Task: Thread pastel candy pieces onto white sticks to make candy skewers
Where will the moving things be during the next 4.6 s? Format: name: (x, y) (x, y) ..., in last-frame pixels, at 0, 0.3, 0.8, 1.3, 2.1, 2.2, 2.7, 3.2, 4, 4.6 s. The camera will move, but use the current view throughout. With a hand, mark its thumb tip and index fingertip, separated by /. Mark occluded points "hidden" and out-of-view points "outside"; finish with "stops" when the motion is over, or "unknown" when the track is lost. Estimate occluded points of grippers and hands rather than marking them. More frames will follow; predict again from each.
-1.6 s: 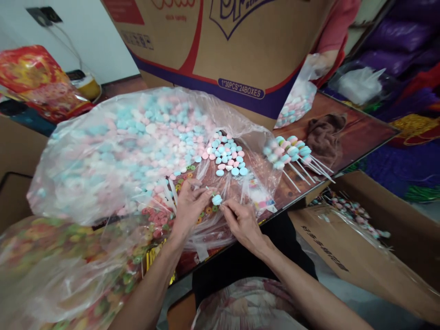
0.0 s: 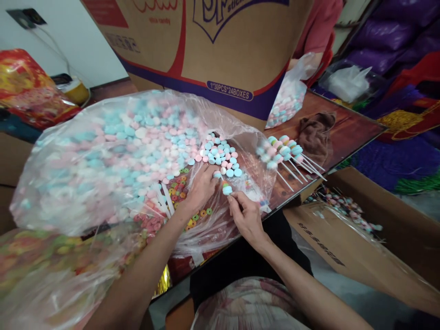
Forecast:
white stick with blue candy (skewer): (228, 191) (223, 193) (222, 195) (226, 195) (224, 196) (224, 196) (222, 195) (218, 191) (217, 193) (224, 194)
orange candy ring: (225, 184) (220, 187) (217, 190) (224, 190) (221, 191) (221, 191) (220, 191) (215, 187) (213, 190) (221, 191)
pink and blue candy piece: (217, 174) (210, 176) (211, 179) (223, 186) (219, 187) (219, 187) (217, 187) (212, 182) (210, 185) (219, 188)
green candy ring: hidden hidden hidden hidden hidden hidden (188, 171) (196, 167) (204, 178) (215, 185)
left hand: (215, 177)/(220, 174) (214, 179)/(213, 172) (213, 183)/(213, 175) (219, 190)/(229, 183) (184, 174)/(189, 169) (183, 174)/(188, 169) (186, 172)/(192, 170) (199, 174)/(198, 167) (205, 177)/(203, 175) (220, 183)/(215, 179)
right hand: (230, 197)/(229, 205) (227, 200)/(224, 206) (226, 202)/(228, 211) (230, 200)/(230, 210) (227, 200)/(229, 210) (227, 200)/(229, 210) (226, 201)/(229, 211) (226, 201)/(220, 196) (224, 202)/(219, 204) (229, 200)/(228, 209)

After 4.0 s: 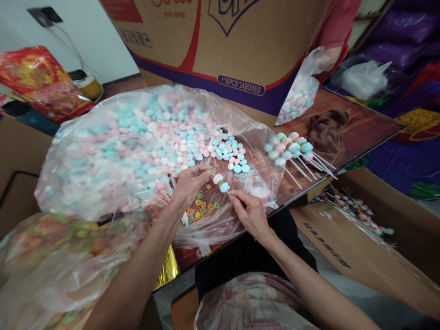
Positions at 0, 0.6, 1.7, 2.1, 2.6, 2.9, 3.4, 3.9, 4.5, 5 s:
white stick with blue candy (skewer): (224, 187) (232, 187) (251, 182) (249, 182) (237, 186) (237, 187) (239, 186) (240, 187) (242, 183) (285, 163)
orange candy ring: (221, 183) (229, 185) (249, 177) (246, 177) (234, 183) (234, 183) (235, 183) (238, 183) (238, 180) (277, 161)
pink and blue candy piece: (218, 179) (226, 182) (247, 173) (245, 172) (231, 178) (231, 178) (233, 178) (236, 180) (237, 176) (273, 156)
green candy ring: (212, 171) (223, 178) (246, 166) (244, 166) (228, 173) (228, 174) (230, 174) (234, 175) (235, 173) (269, 152)
white candy piece: hidden hidden (237, 167) (235, 167) (223, 165) (223, 166) (227, 169) (233, 170) (233, 169) (266, 149)
left hand: (214, 170)/(211, 169) (229, 177)/(222, 173) (234, 168)/(240, 164) (233, 172)/(238, 165) (227, 170)/(226, 163) (225, 171)/(226, 163) (225, 174)/(232, 168) (229, 173)/(236, 167) (232, 172)/(234, 166) (237, 169)/(233, 160)
right hand: (232, 196)/(226, 197) (237, 194)/(235, 202) (253, 193)/(250, 198) (251, 192)/(248, 200) (243, 195)/(239, 201) (242, 194)/(241, 203) (243, 194)/(242, 202) (244, 194)/(243, 203) (244, 190)/(243, 200) (292, 175)/(281, 178)

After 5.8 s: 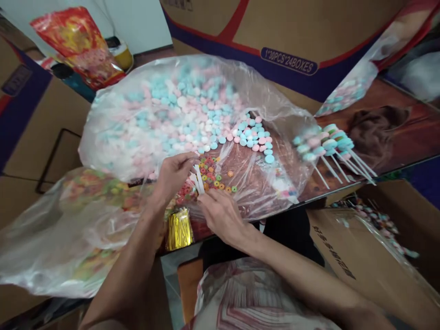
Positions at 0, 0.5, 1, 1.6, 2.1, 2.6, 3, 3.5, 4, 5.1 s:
white stick: (200, 184) (199, 173) (286, 176) (291, 174) (289, 177) (287, 174) (269, 180) (258, 180) stops
blue candy piece: hidden hidden (279, 147) (279, 147) (280, 147) (261, 155) (257, 162) (250, 155) (257, 166) (259, 173)
left hand: (197, 160)/(200, 157) (200, 156)/(202, 153) (257, 151)/(262, 157) (267, 145)/(268, 149) (268, 150)/(273, 148) (251, 161)/(258, 155) (246, 166)/(254, 164) (246, 160)/(245, 154) (249, 171)/(258, 165) (230, 172)/(234, 173)
right hand: (206, 199)/(201, 203) (202, 188)/(198, 181) (279, 180)/(283, 187) (285, 175)/(287, 186) (286, 177)/(282, 180) (284, 177)/(281, 185) (267, 181)/(266, 189) (259, 183)/(249, 179) (260, 180)/(255, 184) (258, 181)/(260, 193)

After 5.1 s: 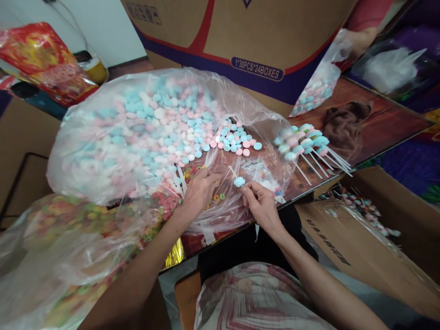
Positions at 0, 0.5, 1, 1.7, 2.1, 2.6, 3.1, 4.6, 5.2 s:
white stick: (243, 187) (242, 185) (242, 186) (241, 186) (241, 189) (240, 188) (241, 187) (239, 189) (233, 191)
blue candy piece: (239, 182) (239, 181) (239, 181) (238, 181) (238, 184) (237, 184) (238, 183) (235, 184) (228, 188)
yellow candy ring: hidden hidden hidden hidden hidden hidden hidden (211, 184) (216, 174)
left hand: (215, 180)/(220, 180) (208, 174)/(214, 172) (200, 174)/(205, 169) (203, 170)/(204, 175) (203, 175)/(210, 177) (128, 200)/(136, 201) (135, 193)/(141, 186) (215, 186)/(214, 183) (219, 173)/(216, 171)
right hand: (243, 186)/(246, 199) (243, 186)/(247, 199) (243, 186)/(247, 200) (243, 187)/(246, 200) (241, 191)/(245, 202) (241, 191)/(245, 202) (242, 189)/(245, 201) (240, 191)/(243, 203) (234, 194)/(238, 206)

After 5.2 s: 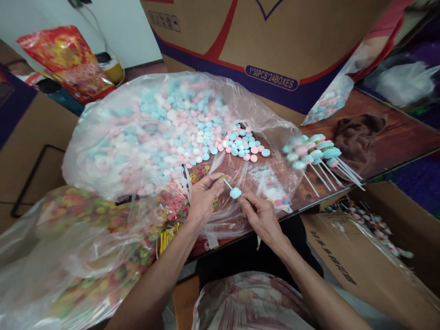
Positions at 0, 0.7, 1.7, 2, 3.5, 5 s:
white stick: (239, 196) (240, 203) (239, 200) (239, 200) (238, 201) (257, 182)
blue candy piece: (235, 192) (237, 199) (237, 196) (236, 197) (235, 197) (254, 178)
yellow candy ring: (224, 178) (228, 185) (233, 190) (232, 191) (231, 191) (251, 173)
left hand: (227, 178)/(224, 175) (228, 186)/(229, 181) (194, 181)/(199, 177) (193, 180)/(197, 172) (210, 193)/(215, 188) (240, 157)/(240, 155)
right hand: (240, 200)/(243, 212) (242, 206)/(243, 216) (241, 202)/(243, 215) (241, 204)/(242, 215) (240, 204)/(240, 215) (259, 185)/(258, 197)

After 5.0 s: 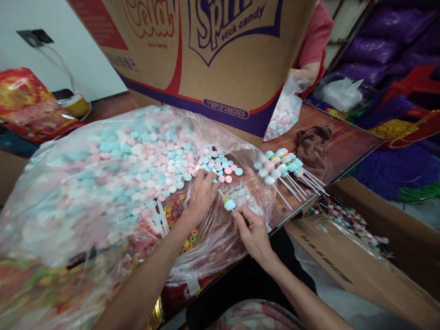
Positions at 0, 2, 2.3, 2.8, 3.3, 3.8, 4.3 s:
yellow candy ring: (225, 199) (224, 199) (227, 199) (234, 203) (228, 202) (225, 203) (219, 203)
blue candy piece: hidden (218, 189) (222, 192) (232, 199) (225, 197) (222, 198) (215, 199)
small candy ring: hidden hidden hidden hidden hidden (184, 189) (207, 191)
left hand: (216, 181)/(216, 179) (217, 194)/(221, 185) (219, 195)/(225, 186) (228, 204)/(235, 195) (180, 200)/(187, 198) (186, 193)/(190, 192) (208, 190)/(206, 187)
right hand: (234, 211)/(236, 224) (234, 211)/(236, 224) (235, 211)/(238, 224) (237, 208)/(239, 222) (235, 211)/(237, 225) (232, 213)/(233, 224) (229, 215)/(225, 219)

